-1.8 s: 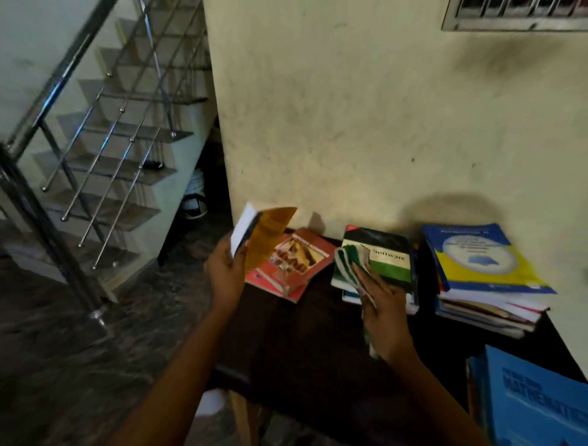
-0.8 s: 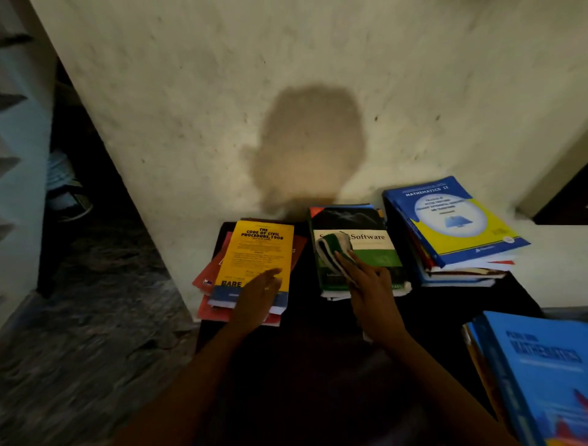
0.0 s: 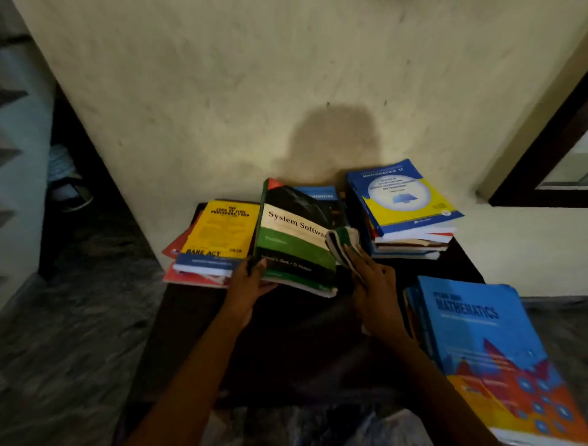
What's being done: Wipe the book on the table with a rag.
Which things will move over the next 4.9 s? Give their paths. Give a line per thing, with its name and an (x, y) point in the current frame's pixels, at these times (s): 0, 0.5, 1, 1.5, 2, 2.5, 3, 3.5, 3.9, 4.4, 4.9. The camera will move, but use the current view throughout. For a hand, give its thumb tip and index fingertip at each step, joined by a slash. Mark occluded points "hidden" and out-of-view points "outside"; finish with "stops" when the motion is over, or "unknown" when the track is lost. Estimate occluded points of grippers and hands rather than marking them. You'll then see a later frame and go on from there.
green and white striped rag: (343, 245) (356, 314) (295, 290) (231, 345) (322, 315) (311, 350) (383, 305) (312, 301) (281, 293) (317, 302) (261, 409)
green and black System Software book: (296, 237) (322, 344) (282, 341) (285, 339) (282, 347) (291, 334) (293, 335) (279, 348) (279, 351) (276, 347) (282, 345)
left hand: (262, 264)/(266, 259) (260, 362)/(272, 363) (231, 363)/(238, 360) (212, 366)/(231, 363) (217, 366)/(234, 364) (243, 346)/(237, 342) (294, 387)/(302, 361) (239, 402)/(226, 387) (238, 399)/(244, 395) (241, 397)/(244, 392) (232, 397)/(245, 399)
right hand: (361, 278)/(354, 243) (378, 348)/(357, 312) (315, 305)/(295, 280) (235, 385)/(224, 356) (322, 350)/(313, 314) (332, 387)/(316, 343) (391, 343)/(387, 304) (331, 323)/(314, 294) (285, 317)/(277, 285) (330, 330)/(317, 296) outside/(254, 423)

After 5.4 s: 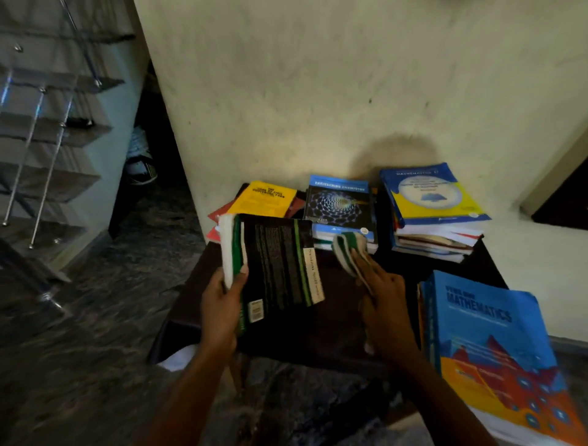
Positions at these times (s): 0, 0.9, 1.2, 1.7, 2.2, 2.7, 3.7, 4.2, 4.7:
green and white striped rag: (350, 250) (304, 204) (309, 200) (348, 217) (378, 221) (354, 274) (369, 310) (355, 295) (389, 274)
green and black System Software book: (273, 269) (261, 209) stops
blue and black Engineering Chemistry book: (340, 209) (340, 209) (340, 209) (334, 210) (328, 263) (332, 325) (332, 327) (338, 303) (322, 295)
left hand: (240, 261)/(239, 255) (240, 253)/(255, 223) (279, 212)/(281, 205) (313, 230)/(306, 235) (283, 262)/(289, 258) (278, 326)/(285, 324) (271, 313)/(282, 319) (298, 280)/(302, 277) (296, 319)/(309, 312)
right hand: (367, 280)/(355, 243) (317, 230)/(314, 198) (318, 222)/(319, 194) (352, 239)/(353, 215) (380, 252)/(382, 222) (362, 291)/(357, 268) (354, 347)/(363, 314) (370, 326)/(362, 289) (396, 308)/(396, 274)

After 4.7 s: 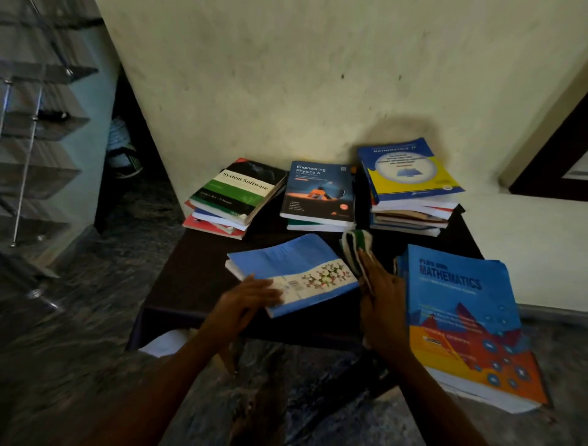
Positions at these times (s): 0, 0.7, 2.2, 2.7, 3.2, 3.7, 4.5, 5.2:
green and white striped rag: (356, 247) (307, 247) (316, 235) (299, 181) (293, 177) (330, 191) (338, 204) (293, 253)
blue and black Engineering Chemistry book: (294, 273) (283, 292) (275, 253) (242, 144) (242, 183) stops
dark grey Engineering Physics book: (319, 192) (319, 192) (319, 192) (319, 192) (319, 192) (319, 193) (302, 288) (301, 295)
left hand: (266, 297)/(279, 289) (248, 332)/(250, 330) (235, 259)/(240, 257) (215, 162)/(226, 155) (219, 208)/(236, 192) (297, 211)/(286, 217) (250, 272)/(254, 272) (239, 296)/(245, 294)
right hand: (363, 281)/(363, 247) (303, 265)/(301, 239) (328, 261)/(315, 231) (309, 208)/(301, 175) (301, 198)/(299, 167) (335, 213)/(339, 183) (345, 233)/(341, 203) (291, 282)/(288, 260)

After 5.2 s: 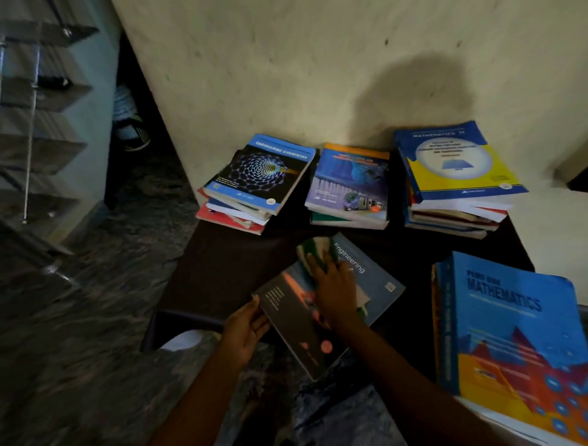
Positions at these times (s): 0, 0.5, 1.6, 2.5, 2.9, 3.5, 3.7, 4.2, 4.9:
green and white striped rag: (318, 254) (370, 269) (410, 259) (339, 247) (261, 278) (332, 294) (280, 332) (353, 251) (338, 147)
dark grey Engineering Physics book: (326, 301) (324, 302) (349, 256) (307, 301) (315, 294) (311, 298) (310, 293) (308, 282) (289, 131)
left hand: (259, 301)/(265, 299) (255, 298)/(265, 298) (306, 286)/(315, 267) (269, 339)/(269, 338) (265, 346)/(269, 341) (264, 338)/(268, 336) (248, 334)/(263, 334) (279, 281)/(286, 278) (254, 149)/(270, 132)
right hand: (315, 287)/(312, 261) (369, 302)/(361, 274) (436, 318)/(417, 260) (345, 265)/(338, 240) (260, 319)/(252, 296) (320, 340)/(313, 303) (278, 380)/(271, 337) (370, 281)/(353, 256) (351, 193)/(342, 144)

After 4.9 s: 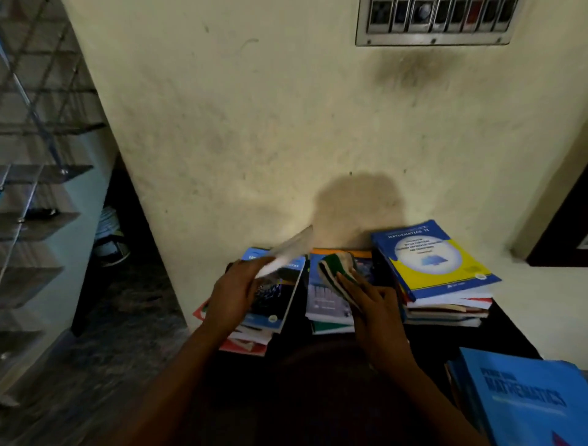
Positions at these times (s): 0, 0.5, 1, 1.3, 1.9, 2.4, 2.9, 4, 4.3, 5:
green and white striped rag: (337, 271) (331, 284) (381, 295) (389, 312) (372, 344) (370, 354) (347, 362) (362, 399) outside (422, 393)
dark grey Engineering Physics book: (284, 252) (261, 288) (265, 290) stops
purple and orange textbook: (334, 288) (334, 288) (343, 285) (344, 297) (336, 369) (341, 372) (317, 432) (321, 435) (322, 430) (355, 387)
left hand: (258, 278)/(271, 260) (260, 331)/(274, 303) (348, 346)/(345, 299) (342, 370)/(348, 331) (302, 424)/(269, 385) (306, 394)/(293, 384) outside outside outside (346, 445)/(347, 414)
right hand: (356, 311)/(341, 270) (348, 317)/(335, 281) (397, 331)/(388, 297) (405, 344)/(395, 310) (393, 375)/(372, 342) (392, 381)/(371, 348) (369, 394)/(347, 364) outside/(349, 420) outside outside/(427, 394)

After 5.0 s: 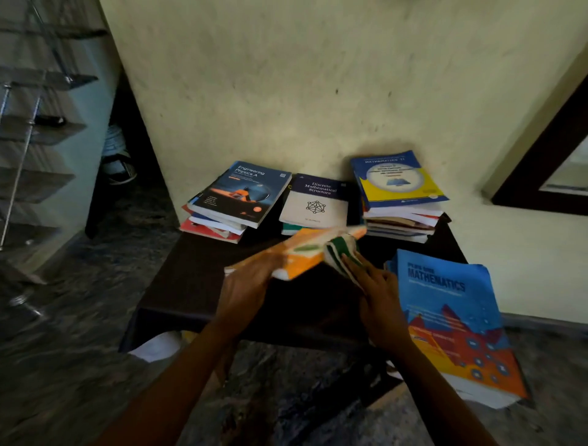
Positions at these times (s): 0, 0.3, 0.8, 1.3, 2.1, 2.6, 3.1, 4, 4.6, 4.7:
green and white striped rag: (342, 253) (327, 276) (305, 247) (230, 292) (276, 306) (320, 218) (339, 171) (323, 190) (350, 216) (345, 220)
purple and orange textbook: (296, 252) (280, 289) (286, 296) (286, 292) (286, 288) (293, 261) (284, 145) (241, 191) stops
navy and white Discrete Mathematical Structure book: (316, 201) (316, 201) (316, 201) (316, 201) (316, 201) (316, 201) (316, 201) (316, 201) (314, 217) (311, 235)
left hand: (273, 274)/(281, 259) (258, 332)/(265, 319) (247, 329)/(252, 329) (245, 336)/(251, 333) (243, 310)/(254, 318) (277, 254)/(280, 254) (255, 153)/(259, 138) (295, 227)/(305, 207) (305, 257)/(319, 235) (292, 279)/(311, 259)
right hand: (367, 297)/(345, 253) (346, 307)/(331, 275) (310, 261)/(306, 244) (246, 319)/(235, 306) (283, 329)/(272, 306) (335, 240)/(325, 212) (348, 199)/(346, 165) (330, 213)/(330, 184) (356, 241)/(354, 211) (351, 242)/(349, 215)

